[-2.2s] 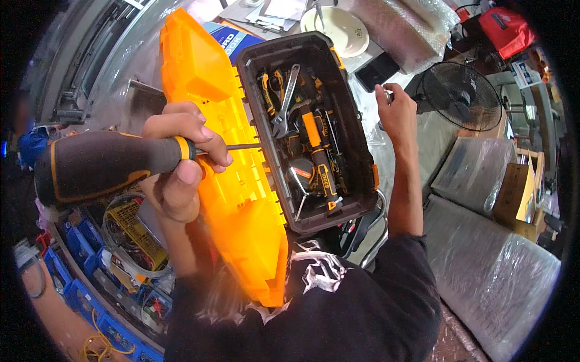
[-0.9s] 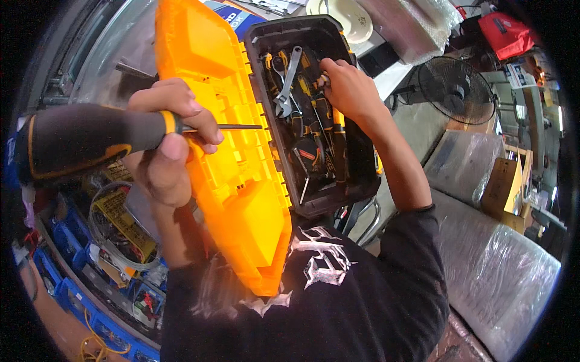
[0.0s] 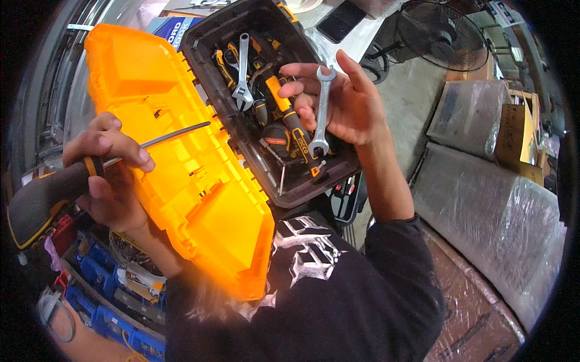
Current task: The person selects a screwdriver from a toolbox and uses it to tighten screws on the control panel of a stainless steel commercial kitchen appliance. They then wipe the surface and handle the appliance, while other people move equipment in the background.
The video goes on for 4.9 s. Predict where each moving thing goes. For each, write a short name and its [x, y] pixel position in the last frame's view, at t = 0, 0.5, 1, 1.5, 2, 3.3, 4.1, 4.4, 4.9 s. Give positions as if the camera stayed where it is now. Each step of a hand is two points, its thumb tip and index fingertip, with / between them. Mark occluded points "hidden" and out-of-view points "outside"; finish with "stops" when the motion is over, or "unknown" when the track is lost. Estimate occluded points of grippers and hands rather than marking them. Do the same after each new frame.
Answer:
black and yellow screwdriver: [72, 181] [71, 181] [70, 183] [72, 183] [69, 179] [79, 158] [70, 190] stops
black toolbox with yellow lid: [217, 136] [219, 137] [215, 138] [228, 133] [236, 129] [203, 156] [155, 166] [146, 177] [153, 174]
silver open-ended wrench: [322, 112] [312, 128] [324, 122] [382, 82] [389, 92] [427, 10] [367, 93] [365, 99] [361, 107]
clear plastic bag of wrenches: [321, 47] [321, 47] [321, 47] [321, 47] [321, 47] [359, 63] [288, 95] [289, 94] [283, 98]
left hand: [92, 190]/[103, 132] [91, 188]/[103, 130] [93, 191]/[104, 132] [94, 186]/[102, 136] [93, 180]/[104, 134] [115, 153]/[122, 119] [106, 186]/[106, 146] [97, 198]/[99, 153] [96, 201]/[95, 154]
right hand: [341, 51]/[284, 71] [350, 61]/[277, 79] [352, 69]/[302, 73] [409, 52]/[377, 36] [417, 64]/[384, 51] outside/[379, 12] [343, 86]/[361, 82] [343, 95]/[358, 94] [344, 106]/[345, 109]

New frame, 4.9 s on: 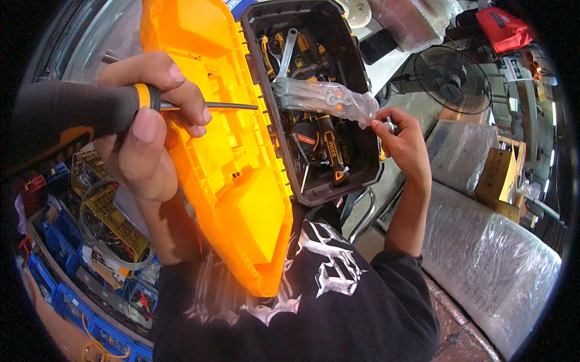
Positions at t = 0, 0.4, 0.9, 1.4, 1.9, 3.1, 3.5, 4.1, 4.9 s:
black and yellow screwdriver: [95, 109] [93, 112] [94, 109] [93, 118] [116, 97] [101, 103] [99, 108] [96, 99] [92, 104]
black toolbox with yellow lid: [263, 122] [266, 122] [274, 125] [285, 108] [299, 105] [296, 99] [297, 101] [298, 107] [297, 110]
silver open-ended wrench: [391, 126] [392, 119] [386, 76] [383, 154] [393, 174] hidden [354, 126] [373, 137] [364, 121]
clear plastic bag of wrenches: [324, 100] [326, 99] [341, 85] [310, 121] [310, 117] [313, 125] [320, 139] [325, 142] [325, 135]
left hand: [143, 135]/[165, 67] [143, 133]/[163, 69] [160, 112]/[172, 64] [141, 133]/[160, 75] [140, 136]/[181, 64] [142, 134]/[174, 65] [151, 131]/[176, 66] [158, 118]/[176, 62] [150, 120]/[172, 64]
right hand: [377, 122]/[376, 124] [376, 117]/[376, 111] [365, 67]/[361, 57] [342, 178]/[338, 172] [355, 181]/[342, 162] [308, 135]/[326, 120] [321, 149]/[328, 135] [335, 162]/[339, 140] [332, 133]/[330, 125]

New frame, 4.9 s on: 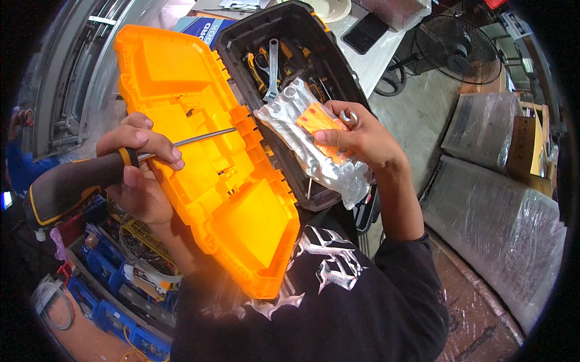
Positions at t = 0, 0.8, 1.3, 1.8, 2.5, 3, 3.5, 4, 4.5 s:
black and yellow screwdriver: [95, 174] [99, 172] [98, 168] [99, 167] [98, 168] [99, 166] [100, 168] [102, 165] [96, 162]
black toolbox with yellow lid: [243, 136] [261, 143] [261, 153] [259, 153] [257, 152] [254, 150] [249, 149] [250, 148] [255, 147]
silver open-ended wrench: [349, 119] [387, 143] [388, 184] [362, 173] [340, 147] hidden hidden hidden hidden
clear plastic bag of wrenches: [313, 140] [321, 134] [321, 134] [321, 134] [314, 122] [310, 114] stops
left hand: [129, 176]/[140, 130] [121, 179]/[133, 129] [115, 169]/[132, 122] [120, 163]/[131, 121] [128, 159]/[138, 120] [130, 162]/[140, 121] [133, 162]/[141, 122] [134, 156]/[143, 118] [132, 153]/[142, 115]
right hand: [315, 139]/[318, 129] [416, 118]/[385, 117] [414, 178]/[401, 181] [370, 174]/[364, 169] [346, 153]/[339, 143] [330, 136]/[338, 139] [349, 134]/[346, 138] [348, 126]/[343, 121] [343, 146]/[347, 131]

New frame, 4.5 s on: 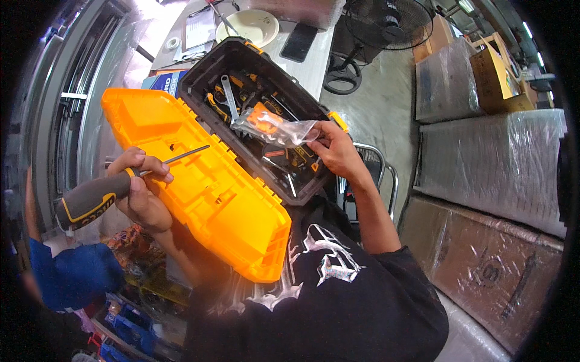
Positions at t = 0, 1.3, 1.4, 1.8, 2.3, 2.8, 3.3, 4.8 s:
black and yellow screwdriver: [104, 192] [251, 16] [261, 19] [216, 32] [124, 112] [126, 125] [190, 63] [84, 154]
black toolbox with yellow lid: [225, 156] [245, 129] [245, 126] [239, 134] [225, 146] [228, 137] [241, 125] [91, 106]
black tool tray with tools: hidden [350, 185] [347, 185] [344, 185] [368, 172] [309, 100] hidden hidden
left hand: [132, 180]/[134, 152] [268, 40]/[261, 45] [274, 41]/[267, 47] [237, 38]/[237, 39] [145, 104]/[154, 78] [154, 105]/[159, 86] [224, 63]/[229, 57] [86, 155]/[81, 142]
right hand: [308, 143]/[307, 129] [348, 187]/[344, 189] [346, 190]/[343, 193] [340, 186]/[350, 187] [367, 176]/[374, 178] [309, 102]/[323, 98] [333, 101]/[327, 93] [83, 128]/[92, 129]

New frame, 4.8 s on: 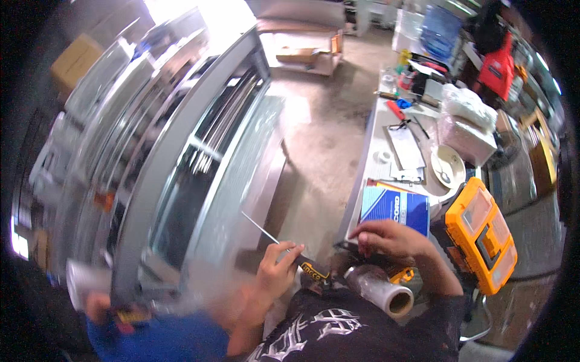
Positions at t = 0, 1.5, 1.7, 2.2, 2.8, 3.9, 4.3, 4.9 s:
black and yellow screwdriver: [301, 262] [366, 18] outside outside outside outside outside outside
left hand: [296, 262]/[304, 246] [321, 39]/[322, 41] [325, 28]/[326, 30] [324, 1]/[326, 2] outside outside outside outside
right hand: [361, 239]/[354, 240] [367, 14]/[371, 18] outside outside outside outside outside outside

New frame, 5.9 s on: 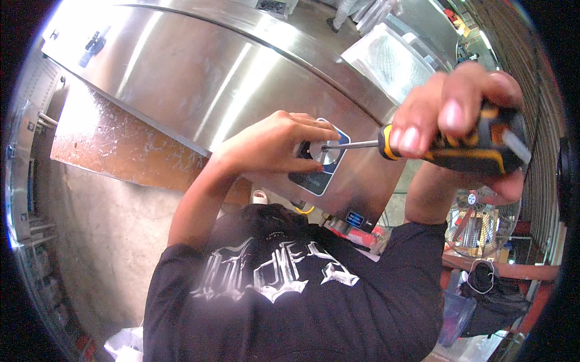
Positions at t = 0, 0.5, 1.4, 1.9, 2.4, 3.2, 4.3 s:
black and yellow screwdriver: [440, 143] [442, 124] [438, 88] [419, 68] [430, 69] [434, 89] [410, 112]
left hand: [314, 166]/[336, 139] [313, 165]/[338, 138] [396, 134]/[400, 85] [394, 133]/[381, 86] [404, 119]/[395, 58] [397, 137]/[388, 80] [317, 153]/[321, 132]
right hand: [508, 223]/[499, 79] [508, 219]/[489, 20] [455, 176]/outside [383, 130]/outside [416, 95]/[469, 8] [425, 131]/[456, 57] [504, 98]/[481, 48]

